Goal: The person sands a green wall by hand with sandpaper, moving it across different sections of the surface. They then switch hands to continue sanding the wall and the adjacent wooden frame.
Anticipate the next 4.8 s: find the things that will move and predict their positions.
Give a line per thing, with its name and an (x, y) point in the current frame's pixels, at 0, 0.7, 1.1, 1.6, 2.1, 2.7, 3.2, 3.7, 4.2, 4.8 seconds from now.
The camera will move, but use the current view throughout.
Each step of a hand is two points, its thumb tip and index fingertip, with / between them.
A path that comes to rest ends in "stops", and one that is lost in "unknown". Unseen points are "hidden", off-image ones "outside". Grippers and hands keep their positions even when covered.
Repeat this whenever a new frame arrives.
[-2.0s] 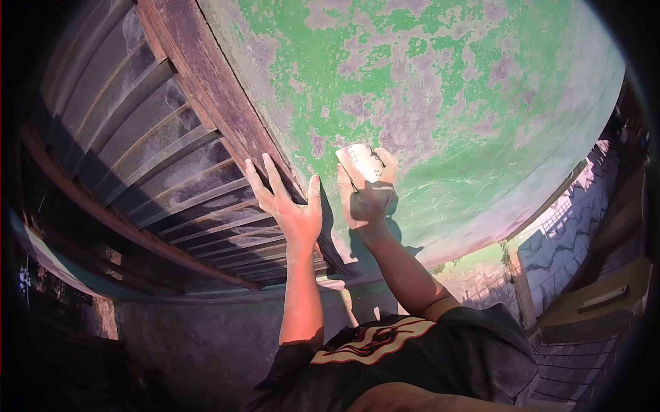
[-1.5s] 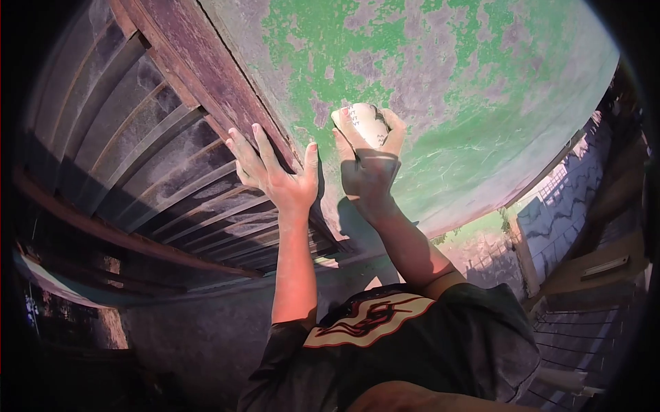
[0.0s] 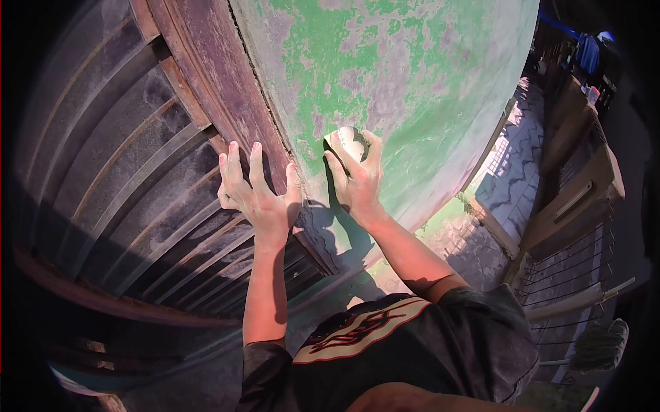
folded sandpaper sheet: (346, 145) (344, 130) (343, 126) (352, 130) (345, 128) (347, 157) (350, 150) (346, 151) (348, 160) (353, 132)
left hand: (291, 164)/(257, 140) (293, 129)/(278, 103) (292, 130)/(279, 106) (289, 135)/(281, 112) (286, 138)/(281, 116) (285, 138)/(281, 118) (290, 138)/(288, 117) (294, 122)/(326, 90) (296, 99)/(307, 84) (299, 108)/(302, 94)
right hand: (329, 151)/(332, 131) (327, 143)/(329, 122) (325, 143)/(329, 119) (332, 145)/(336, 123) (330, 144)/(332, 121) (330, 163)/(334, 141) (334, 158)/(335, 139) (327, 160)/(333, 140) (329, 165)/(335, 149) (332, 137)/(343, 123)

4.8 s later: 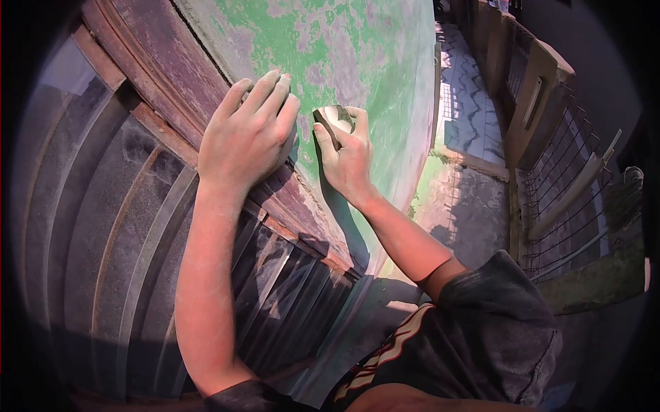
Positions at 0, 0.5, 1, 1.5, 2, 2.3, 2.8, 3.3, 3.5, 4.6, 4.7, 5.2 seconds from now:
folded sandpaper sheet: (334, 122) (330, 112) (328, 112) (327, 128) (321, 150) (362, 136) (372, 150) (350, 136) (330, 175) (331, 153) (349, 150) (357, 129)
left hand: (285, 113)/(282, 99) (284, 114)/(284, 99) (237, 64)/(252, 19) (245, 74)/(255, 36) (250, 89)/(263, 50) (259, 107)/(276, 67) (289, 141)/(303, 111) (292, 137)/(300, 113) (292, 137)/(298, 117) (231, 85)/(247, 35) (232, 86)/(250, 37) (229, 89)/(251, 40)
right hand: (318, 135)/(322, 118) (312, 127)/(317, 108) (311, 135)/(314, 112) (309, 152)/(310, 129) (314, 162)/(318, 140) (334, 148)/(340, 128) (348, 156)/(353, 142) (335, 151)/(340, 135) (315, 187)/(314, 166) (321, 159)/(322, 138) (334, 156)/(336, 138) (341, 140)/(346, 125)

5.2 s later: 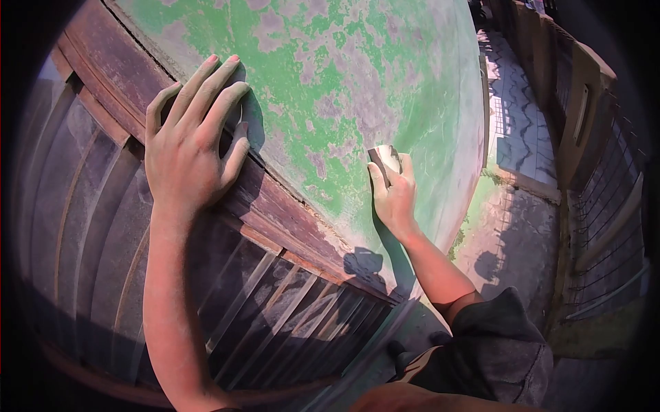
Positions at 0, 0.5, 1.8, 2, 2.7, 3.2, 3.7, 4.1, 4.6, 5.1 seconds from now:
folded sandpaper sheet: (385, 161) (398, 150) outside (230, 97) outside outside outside outside outside outside
left hand: (227, 136)/(239, 85) (229, 137)/(238, 85) (161, 36)/outside (165, 35)/(151, 0) (174, 38)/outside outside outside outside outside outside
right hand: (368, 172)/(373, 155) (375, 159)/(379, 154) (237, 27)/(240, 10) (238, 122)/(223, 109) outside outside outside outside outside outside

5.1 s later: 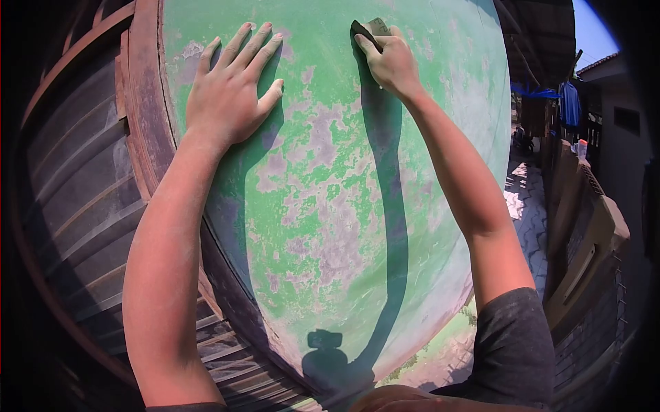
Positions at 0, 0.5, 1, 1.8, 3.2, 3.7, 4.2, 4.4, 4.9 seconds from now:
folded sandpaper sheet: (370, 33) (363, 53) (344, 77) (350, 74) (361, 38) (356, 58) (345, 75) (363, 35) (361, 33)
right hand: (356, 48)/(358, 44) (354, 65)/(354, 58) (338, 88)/(335, 76) (345, 83)/(339, 69) (344, 47)/(350, 44) (347, 75)/(344, 62) (334, 83)/(338, 73) (348, 47)/(354, 45) (348, 43)/(356, 41)

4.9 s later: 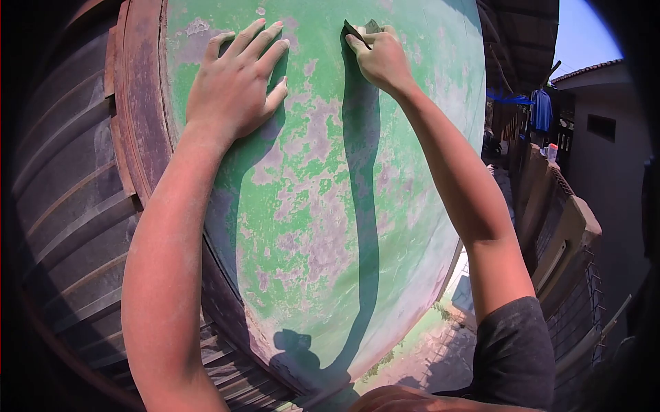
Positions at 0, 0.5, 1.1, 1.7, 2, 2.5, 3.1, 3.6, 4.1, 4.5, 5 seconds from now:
folded sandpaper sheet: (362, 33) (360, 38) (363, 63) (372, 53) (359, 59) (382, 37) (322, 67) (331, 75) (345, 62) (335, 73) (365, 53)
right hand: (349, 41)/(355, 40) (345, 45)/(350, 45) (354, 72)/(355, 65) (356, 67)/(354, 56) (349, 75)/(345, 62) (367, 46)/(368, 42) (326, 82)/(323, 68) (326, 90)/(326, 86) (338, 78)/(335, 70) (327, 89)/(325, 78) (347, 66)/(348, 60)

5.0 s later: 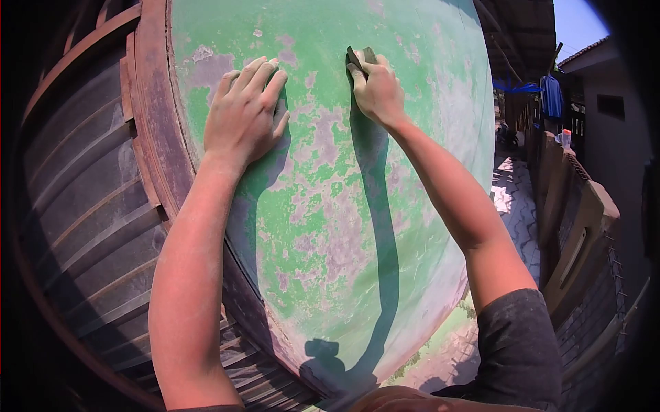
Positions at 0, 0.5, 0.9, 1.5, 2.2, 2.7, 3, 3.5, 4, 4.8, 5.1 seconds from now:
folded sandpaper sheet: (361, 60) (396, 72) (403, 96) (415, 87) (396, 75) (389, 50) (394, 71) (385, 87) stops
left hand: (278, 111)/(279, 76) (290, 110)/(293, 71) (300, 105)/(304, 66) (345, 106)/(354, 71) (349, 64)/(361, 36) (345, 75)/(346, 43) (352, 77)/(356, 52) (352, 80)/(354, 68) (352, 76)/(350, 67) (354, 77)/(347, 71) (354, 77)/(346, 72)
right hand: (345, 74)/(346, 68) (381, 76)/(385, 81) (391, 100)/(394, 97) (411, 103)/(404, 85) (388, 90)/(379, 75) (382, 64)/(373, 51) (388, 77)/(383, 66) (376, 87)/(371, 78) (383, 86)/(378, 79) (378, 87)/(372, 80) (378, 89)/(370, 79)

